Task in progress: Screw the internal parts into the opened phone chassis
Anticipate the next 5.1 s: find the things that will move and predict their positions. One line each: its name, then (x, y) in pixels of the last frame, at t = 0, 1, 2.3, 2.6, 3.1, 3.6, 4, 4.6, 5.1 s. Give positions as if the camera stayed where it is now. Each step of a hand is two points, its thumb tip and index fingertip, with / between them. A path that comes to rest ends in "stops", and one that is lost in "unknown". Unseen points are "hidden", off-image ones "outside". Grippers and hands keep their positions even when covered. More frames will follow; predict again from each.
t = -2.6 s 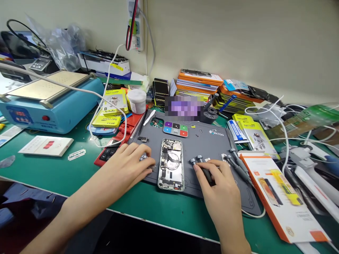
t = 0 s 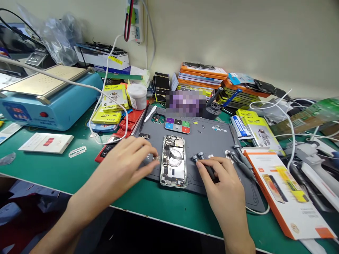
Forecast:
small silver metal plate: (156, 158) hidden hidden hidden (131, 146) (130, 147) (130, 147) (130, 147) hidden
left hand: (156, 160)/(156, 157) (143, 157)/(141, 153) (129, 146)/(133, 140) (141, 140)/(142, 140) (130, 146)/(135, 141) (125, 159)/(132, 153) (128, 162)/(134, 156) (152, 169)/(154, 169) (152, 165)/(153, 168)

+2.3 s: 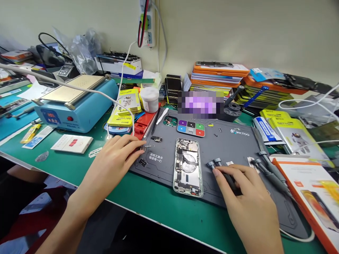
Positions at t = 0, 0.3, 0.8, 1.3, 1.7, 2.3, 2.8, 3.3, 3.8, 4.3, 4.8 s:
small black phone bracket: (142, 162) (142, 162) (142, 162) (143, 163) (145, 162) hidden hidden (165, 175) stops
left hand: (143, 150)/(146, 143) (154, 143)/(155, 143) (143, 149)/(148, 144) (138, 162)/(145, 156) (141, 165)/(147, 159) (165, 174)/(167, 174) (165, 170)/(166, 173) (165, 166)/(165, 172) (167, 158)/(166, 163) (164, 161)/(166, 163) (162, 163)/(167, 162)

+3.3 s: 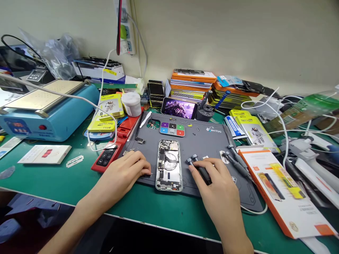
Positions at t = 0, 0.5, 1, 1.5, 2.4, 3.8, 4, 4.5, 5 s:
gray precision screwdriver: (202, 169) (202, 169) (202, 169) (202, 169) (203, 169) (217, 171) (217, 170) (215, 169) (219, 169)
small black phone bracket: (148, 175) (147, 173) (147, 173) (147, 173) (146, 174) (162, 184) stops
left hand: (147, 166)/(148, 172) (148, 158)/(149, 163) (146, 162)/(149, 163) (144, 163)/(149, 162) (141, 165)/(145, 162) (163, 180)/(165, 179) (163, 179)/(165, 179) (163, 180)/(166, 182) (162, 183)/(166, 182)
right hand: (194, 165)/(194, 166) (194, 164)/(194, 165) (193, 164)/(193, 165) (192, 164)/(193, 165) (194, 164)/(194, 165) (219, 167)/(223, 161) (218, 167)/(222, 161) (216, 167)/(221, 161) (222, 164)/(227, 162)

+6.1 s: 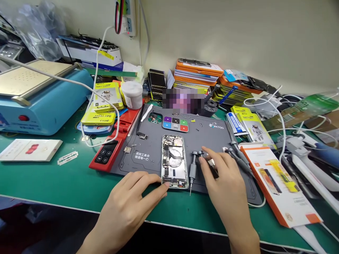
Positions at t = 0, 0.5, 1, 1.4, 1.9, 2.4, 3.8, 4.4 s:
gray precision screwdriver: (208, 164) (206, 167) (196, 154) stops
left hand: (156, 188)/(168, 185) (157, 186)/(168, 181) (156, 185)/(169, 180) (155, 186)/(169, 181) (154, 186)/(168, 180) (156, 184)/(165, 177) (155, 185)/(167, 179) (156, 187)/(168, 180)
right hand: (203, 158)/(202, 149) (199, 162)/(197, 152) (186, 171)/(178, 165) (174, 177)/(169, 168) (175, 178)/(169, 175) (174, 178)/(169, 175) (179, 174)/(168, 175) (175, 177)/(167, 177)

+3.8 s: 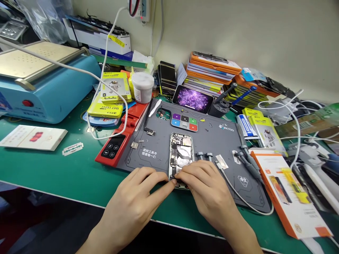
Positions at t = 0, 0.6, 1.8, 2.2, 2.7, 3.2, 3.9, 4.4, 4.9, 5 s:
gray precision screwdriver: (210, 157) (210, 157) (210, 157) (213, 178) (228, 168) (183, 165) (199, 177) (201, 174) (194, 172) (193, 172)
left hand: (164, 185)/(176, 180) (165, 188)/(176, 181) (167, 189)/(175, 183) (165, 189)/(175, 184) (149, 177)/(156, 183) (150, 175)/(155, 179) (166, 189)/(174, 175) (168, 188)/(177, 185) (165, 188)/(176, 186) (164, 188)/(175, 187)
right hand: (188, 175)/(176, 175) (185, 179)/(176, 178) (240, 160)/(232, 155) (203, 160)/(207, 168) (228, 152)/(223, 155) (185, 161)/(183, 158) (202, 166)/(201, 145) (195, 167)/(200, 144) (193, 164)/(198, 142) (192, 164)/(197, 142)

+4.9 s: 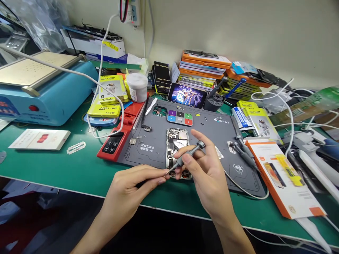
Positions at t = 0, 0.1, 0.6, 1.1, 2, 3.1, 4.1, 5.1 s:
gray precision screwdriver: (185, 157) (184, 157) (185, 156) (183, 156) (183, 156) (180, 158) (202, 153) (188, 163)
left hand: (162, 176)/(172, 173) (162, 177)/(171, 174) (160, 176)/(169, 177) (160, 176)/(169, 177) (161, 177)/(170, 177) (161, 179)/(169, 178) (153, 174)/(165, 180) (142, 172)/(151, 197)
right hand: (186, 152)/(190, 133) (184, 152)/(189, 133) (184, 151)/(189, 133) (182, 150)/(187, 133) (183, 150)/(187, 134) (181, 150)/(184, 134) (204, 150)/(217, 133) (180, 169)/(192, 150)

